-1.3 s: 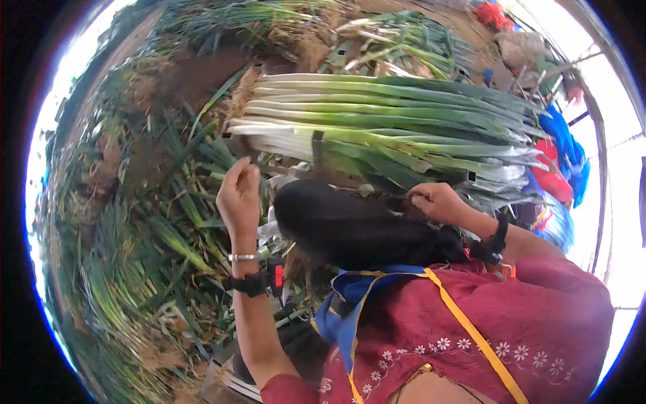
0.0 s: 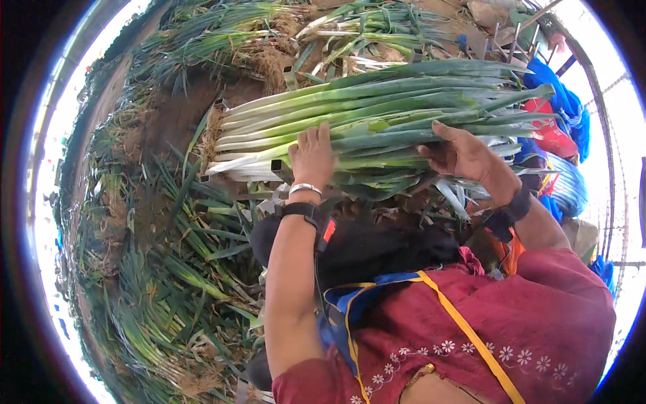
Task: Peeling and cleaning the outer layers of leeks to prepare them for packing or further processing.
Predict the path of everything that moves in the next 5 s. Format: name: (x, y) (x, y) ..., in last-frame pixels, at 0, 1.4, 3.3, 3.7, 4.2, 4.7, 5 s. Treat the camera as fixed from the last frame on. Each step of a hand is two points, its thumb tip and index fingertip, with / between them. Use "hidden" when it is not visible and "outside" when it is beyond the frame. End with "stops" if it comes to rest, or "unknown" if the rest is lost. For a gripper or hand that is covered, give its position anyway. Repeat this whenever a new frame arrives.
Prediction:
peeled leek: (358, 144) (293, 148) (283, 133) (281, 150) (283, 154) stops
left hand: (333, 158)/(325, 124) (230, 182)/(223, 163) (235, 167)/(232, 155) (261, 172)/(257, 160) (258, 171)/(256, 163) (255, 172)/(250, 166) (252, 168)/(239, 151)
right hand: (436, 121)/(423, 131) (344, 137)/(332, 124) (350, 117)/(319, 106) (342, 140)/(310, 126) (346, 147)/(313, 133) (333, 156)/(304, 142) (338, 153)/(307, 140)

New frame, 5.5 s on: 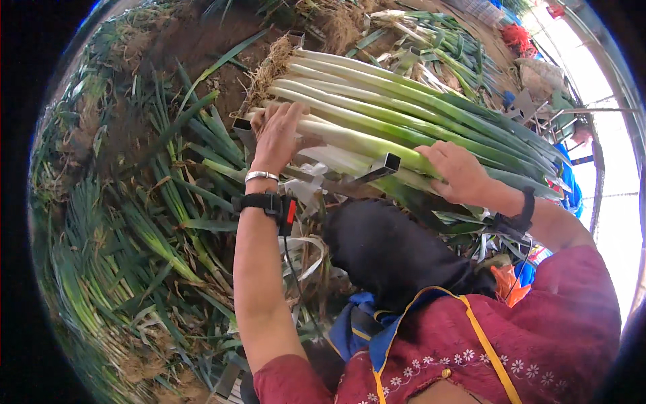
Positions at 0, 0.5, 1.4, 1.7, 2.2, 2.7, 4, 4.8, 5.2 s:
peeled leek: (384, 149) (375, 154) (366, 141) (341, 129) (336, 130) (343, 128) (364, 131) stops
left hand: (318, 140)/(307, 111) (306, 135)/(305, 122) (259, 210)/(244, 197) (266, 251)/(252, 242) (302, 155)/(281, 135) (337, 143)/(291, 122) (338, 138)/(280, 121) (320, 142)/(279, 109) (297, 138)/(298, 104)
right hand: (438, 184)/(420, 150) (429, 187)/(415, 155) (387, 146)/(362, 110) (304, 135)/(295, 106) (307, 126)/(308, 117) (314, 122)/(306, 106) (379, 136)/(379, 128) (381, 140)/(379, 128) (377, 144)/(374, 130)

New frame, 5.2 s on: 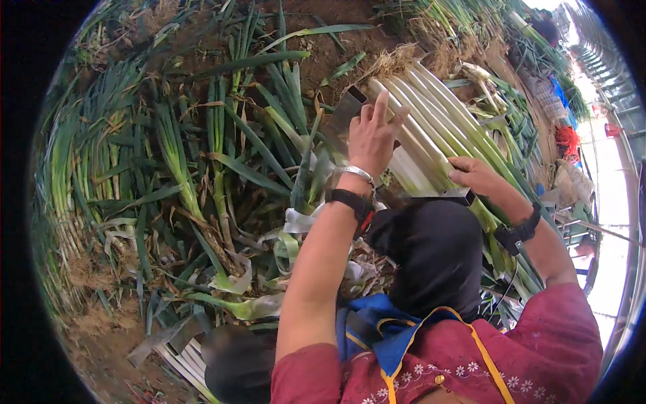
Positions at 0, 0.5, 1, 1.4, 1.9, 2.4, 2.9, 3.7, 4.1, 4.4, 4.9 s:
slender leek: (217, 157) (217, 157) (221, 190) (243, 206) (242, 201) (215, 216) (172, 271) (169, 292) (168, 290) (157, 310) (152, 310)
left hand: (386, 135)/(407, 108) (342, 183)/(332, 152) (242, 236)/(230, 234) (275, 250)/(267, 246) (260, 238)/(264, 239) (287, 310)/(272, 306) (132, 306)/(139, 291) (101, 348)/(105, 310) (105, 373)/(102, 324) (101, 380)/(96, 338) unknown
right hand: (450, 177)/(447, 164) (469, 166)/(467, 145) (309, 322)/(271, 307) (287, 302)/(269, 285) (268, 218)/(268, 225) (211, 285)/(198, 248) (219, 310)/(200, 293) (224, 344)/(210, 317) (224, 281)/(220, 285) (232, 279)/(238, 288) (324, 208)/(328, 206)

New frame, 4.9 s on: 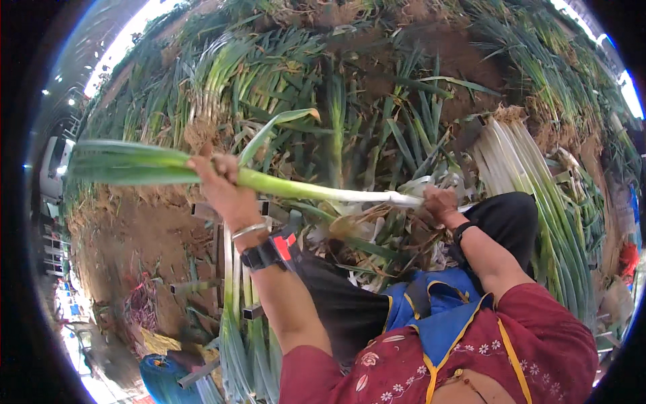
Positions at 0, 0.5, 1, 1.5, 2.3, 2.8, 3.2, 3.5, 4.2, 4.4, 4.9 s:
slender leek: (264, 183) (300, 174) (341, 183) (324, 185) (261, 191) (246, 198) (257, 193) (260, 196) (318, 157) (369, 152) (481, 97)
outer leek leaf: hidden hidden (391, 129) (419, 178) (398, 211) (410, 232) hidden hidden hidden hidden hidden
left hand: (182, 162)/(204, 145) (270, 128)/(290, 124) (334, 134)/(345, 143) (315, 137)/(327, 145) (208, 142)/(225, 142) (175, 170)/(189, 168) (185, 164)/(199, 166) (188, 167)/(203, 168) (273, 144)/(287, 144) (327, 148)/(350, 141) (361, 142)/(381, 151)
right hand: (431, 196)/(434, 198) (344, 184)/(337, 184) (354, 180)/(352, 154) (412, 209)/(398, 188) (393, 236)/(388, 242) (420, 239)/(419, 228) (388, 212)/(386, 206) (394, 233)/(395, 227) (353, 166)/(344, 160) (380, 152)/(367, 148) (482, 97)/(473, 85)

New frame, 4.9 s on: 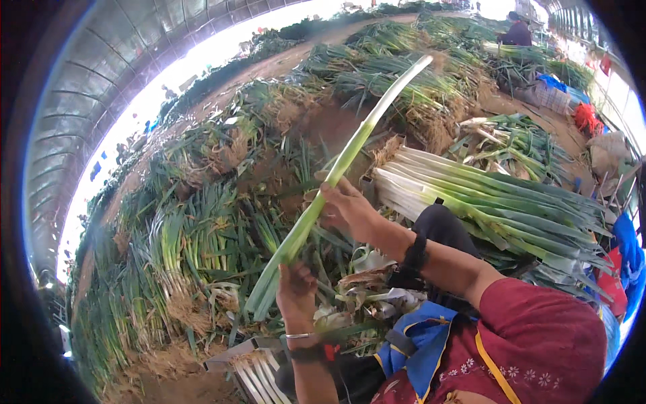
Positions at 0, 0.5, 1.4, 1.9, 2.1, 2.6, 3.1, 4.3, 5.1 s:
slender leek: (333, 180) (371, 131) (469, 145) (473, 194) (473, 192) (466, 192) (453, 189) hidden hidden
thick leek with roots: (271, 237) (271, 237) (271, 237) (271, 237) (271, 237) (271, 237) (271, 237) (290, 245) (283, 244)
left hand: (280, 266)/(296, 264) (291, 259)/(296, 258) (280, 277)/(282, 274) (278, 279)/(280, 277) (279, 279)/(281, 276) (277, 280)/(278, 277) (271, 280)/(272, 277) (302, 253)/(306, 257) (303, 280)/(286, 274)
right hand: (324, 187)/(318, 179) (361, 140)/(350, 147) (466, 156)/(463, 138) (465, 198)/(464, 184) (469, 199)/(465, 184) (468, 195)/(459, 184) (458, 182)/(451, 174) (344, 253)/(337, 249) (295, 252)/(286, 246)

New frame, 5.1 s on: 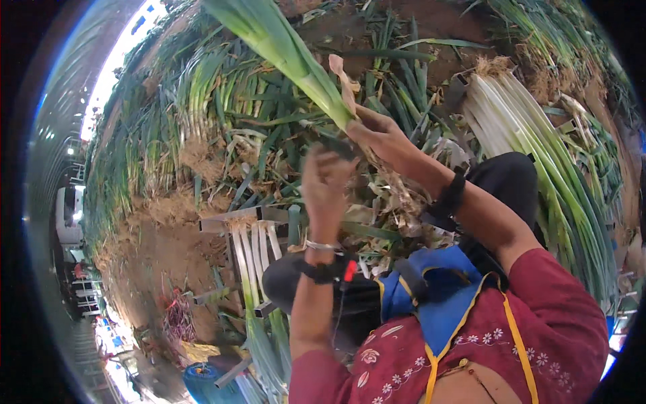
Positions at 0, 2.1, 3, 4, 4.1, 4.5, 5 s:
thick leek with roots: (338, 111) (249, 183) (280, 166) (252, 181) (265, 176) (298, 171) (292, 176)
outer leek leaf: hidden hidden (312, 132) (364, 112) hidden hidden hidden
outer leek leaf: hidden hidden hidden hidden hidden (291, 130) (362, 144)
left hand: (344, 163)/(325, 147) (205, 181)/(198, 182) (261, 143)/(264, 143) (224, 168)/(222, 154) (245, 162)/(239, 140) (281, 150)/(288, 134) (279, 146)/(280, 150)
right hand: (349, 125)/(338, 112) (408, 84)/(406, 70) (311, 166)/(313, 155) (365, 123)/(364, 114) (319, 156)/(318, 153) (306, 167)/(303, 158) (367, 179)/(364, 165)

